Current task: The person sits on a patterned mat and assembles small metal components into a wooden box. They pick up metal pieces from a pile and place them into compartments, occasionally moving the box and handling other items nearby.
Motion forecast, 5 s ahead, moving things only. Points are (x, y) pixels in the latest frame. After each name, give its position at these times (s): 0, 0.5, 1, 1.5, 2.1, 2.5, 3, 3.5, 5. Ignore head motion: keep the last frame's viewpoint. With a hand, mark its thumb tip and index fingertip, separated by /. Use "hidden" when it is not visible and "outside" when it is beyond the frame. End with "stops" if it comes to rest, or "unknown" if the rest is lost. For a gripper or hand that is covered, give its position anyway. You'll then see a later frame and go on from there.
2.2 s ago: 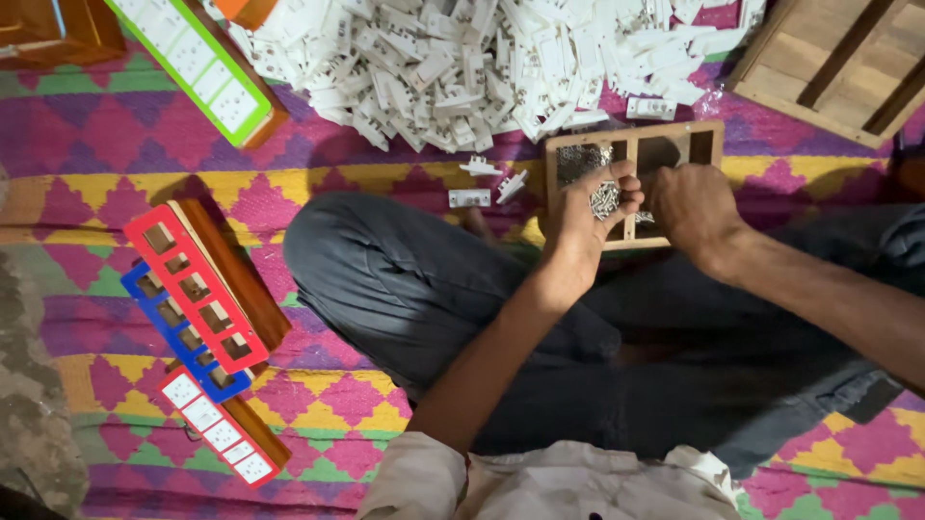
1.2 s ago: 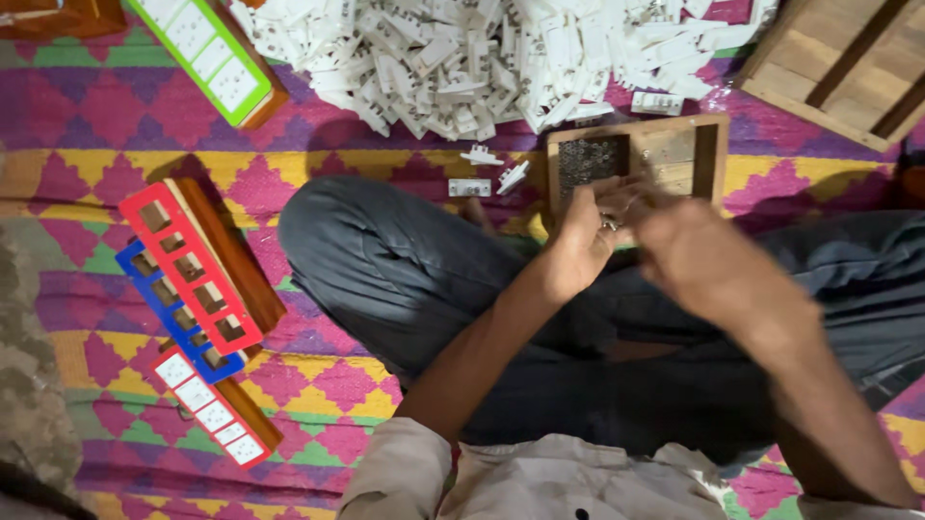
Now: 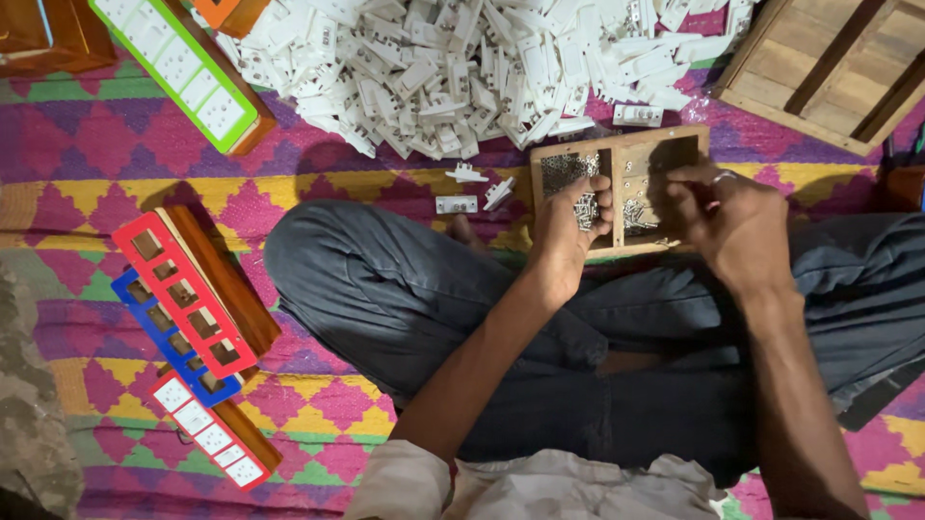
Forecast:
right hand: (680, 188)/(679, 172) (642, 217)/(664, 192) (668, 221)/(674, 213) (675, 210)/(665, 203) (713, 174)/(687, 195) (669, 230)/(667, 212) (695, 226)/(709, 216) (705, 199)/(706, 181) (635, 183)/(641, 160)

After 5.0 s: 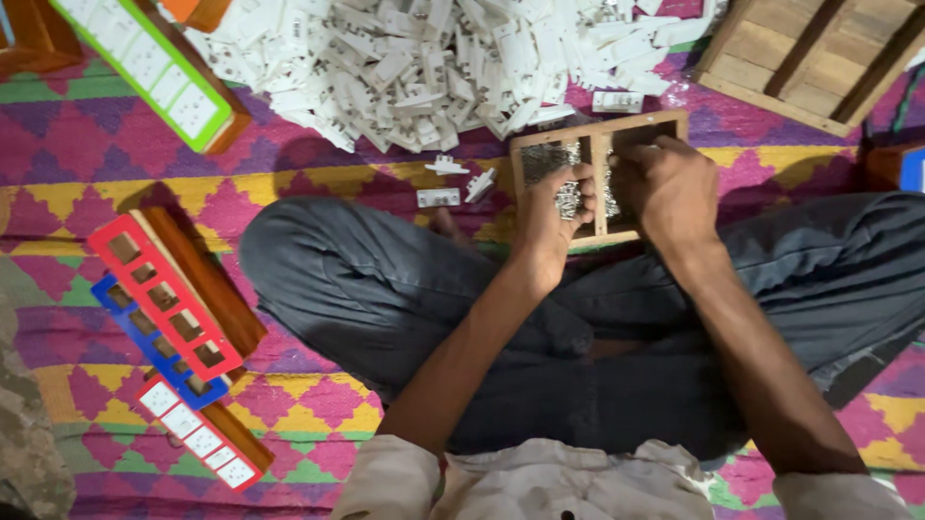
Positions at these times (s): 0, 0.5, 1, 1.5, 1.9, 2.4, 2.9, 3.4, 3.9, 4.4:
left hand: (572, 169)/(588, 174) (567, 167)/(584, 172) (571, 169)/(586, 174) (566, 166)/(580, 170) (561, 168)/(577, 173) (561, 176)/(585, 178) (560, 170)/(573, 181) (557, 169)/(568, 184) (557, 170)/(570, 182) (567, 177)/(583, 180)
right hand: (617, 169)/(622, 146) (634, 170)/(639, 150) (609, 154)/(620, 145) (704, 142)/(666, 144) (618, 195)/(613, 181) (622, 207)/(596, 191) (667, 171)/(667, 139) (612, 210)/(620, 186) (650, 182)/(627, 176) (642, 182)/(621, 181)

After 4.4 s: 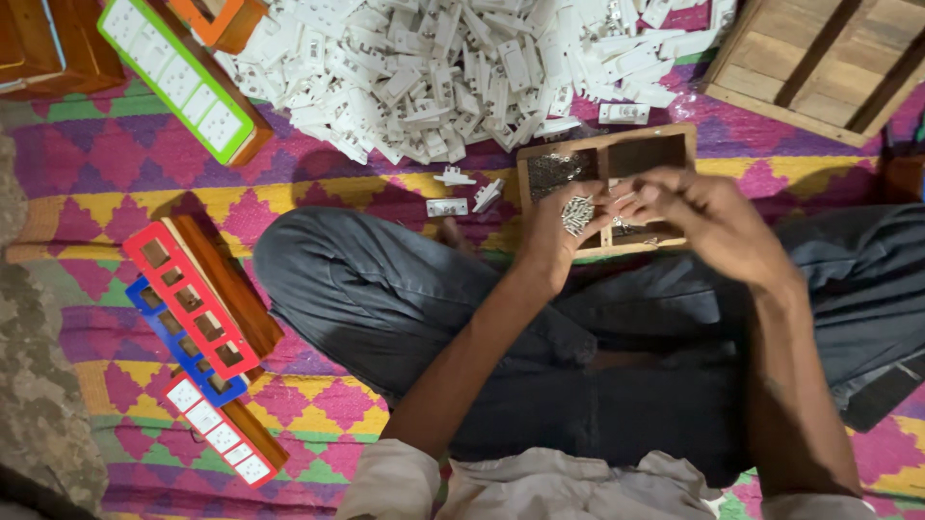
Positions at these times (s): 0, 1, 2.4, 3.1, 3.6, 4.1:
right hand: (649, 194)/(630, 192) (636, 189)/(642, 179) (621, 233)/(605, 208) (632, 218)/(641, 208) (638, 226)/(644, 208) (666, 219)/(684, 221)

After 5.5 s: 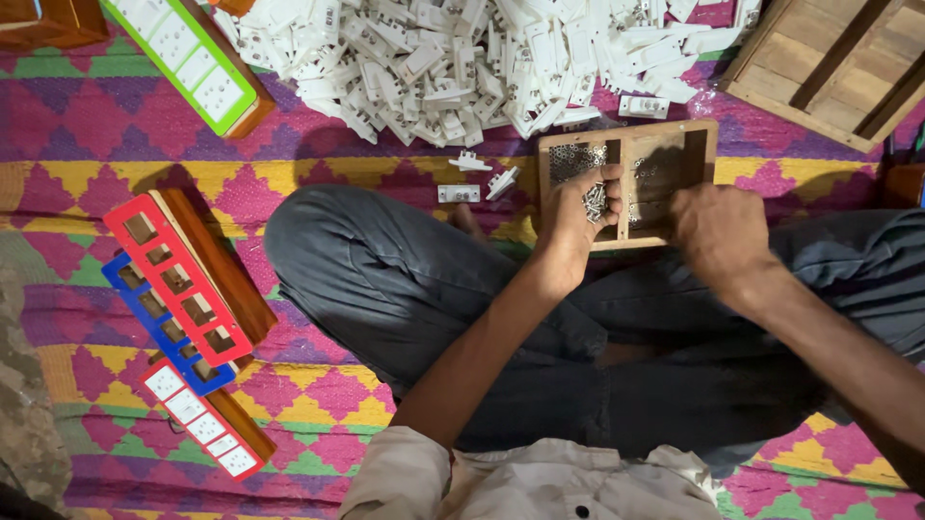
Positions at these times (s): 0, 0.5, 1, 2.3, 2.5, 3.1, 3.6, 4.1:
handful of small silver screws: (594, 201) (592, 202) (580, 201) (570, 200) stops
left hand: (600, 172)/(620, 174) (601, 173)/(617, 176) (587, 172)/(604, 175) (578, 173)/(591, 173) stops
right hand: (690, 212)/(690, 213) (714, 184)/(713, 215) (635, 193)/(630, 178) (641, 192)/(640, 177) (707, 159)/(684, 169) (642, 184)/(645, 174) (648, 216)/(639, 200) (638, 219)/(636, 203)

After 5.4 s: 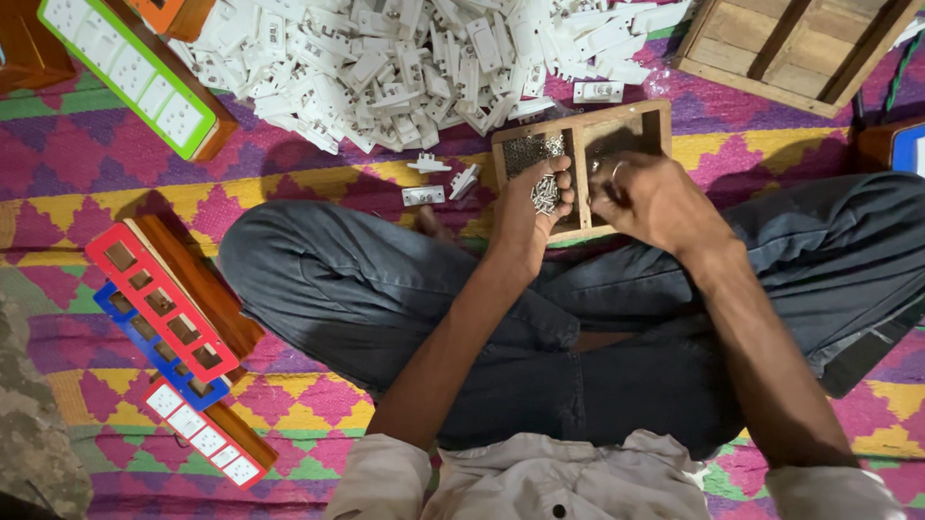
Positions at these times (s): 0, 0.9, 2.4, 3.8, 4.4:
right hand: (602, 192)/(609, 191) (652, 177)/(638, 156) (605, 218)/(620, 223) (625, 234)/(630, 221) (609, 227)/(622, 226)

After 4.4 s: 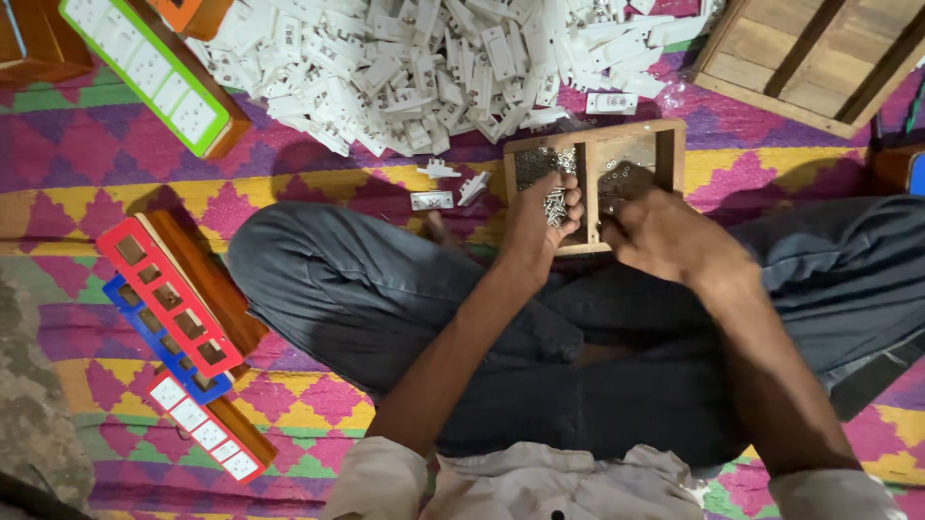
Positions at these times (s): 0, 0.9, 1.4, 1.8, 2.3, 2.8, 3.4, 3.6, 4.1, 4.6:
handful of small silver screws: (555, 207) (554, 205) (551, 208) (555, 206) (561, 206) (632, 209) (722, 214) (749, 204) (821, 177) hidden
left hand: (557, 175)/(570, 187) (553, 166)/(561, 191) (552, 167)/(556, 195) (556, 172)/(566, 189) (559, 173)/(572, 188) (645, 224)/(654, 223) (718, 333)/(741, 275) (674, 237)/(681, 236) (592, 191)/(611, 208) (562, 179)/(574, 198)
right hand: (617, 238)/(630, 237) (647, 182)/(631, 169) (627, 193)/(624, 186) (616, 218)/(626, 203) (690, 120)/(686, 121) (652, 204)/(622, 190) (732, 181)/(730, 200) (894, 153)/(863, 172) (836, 130)/(840, 135) (735, 138)/(737, 158)

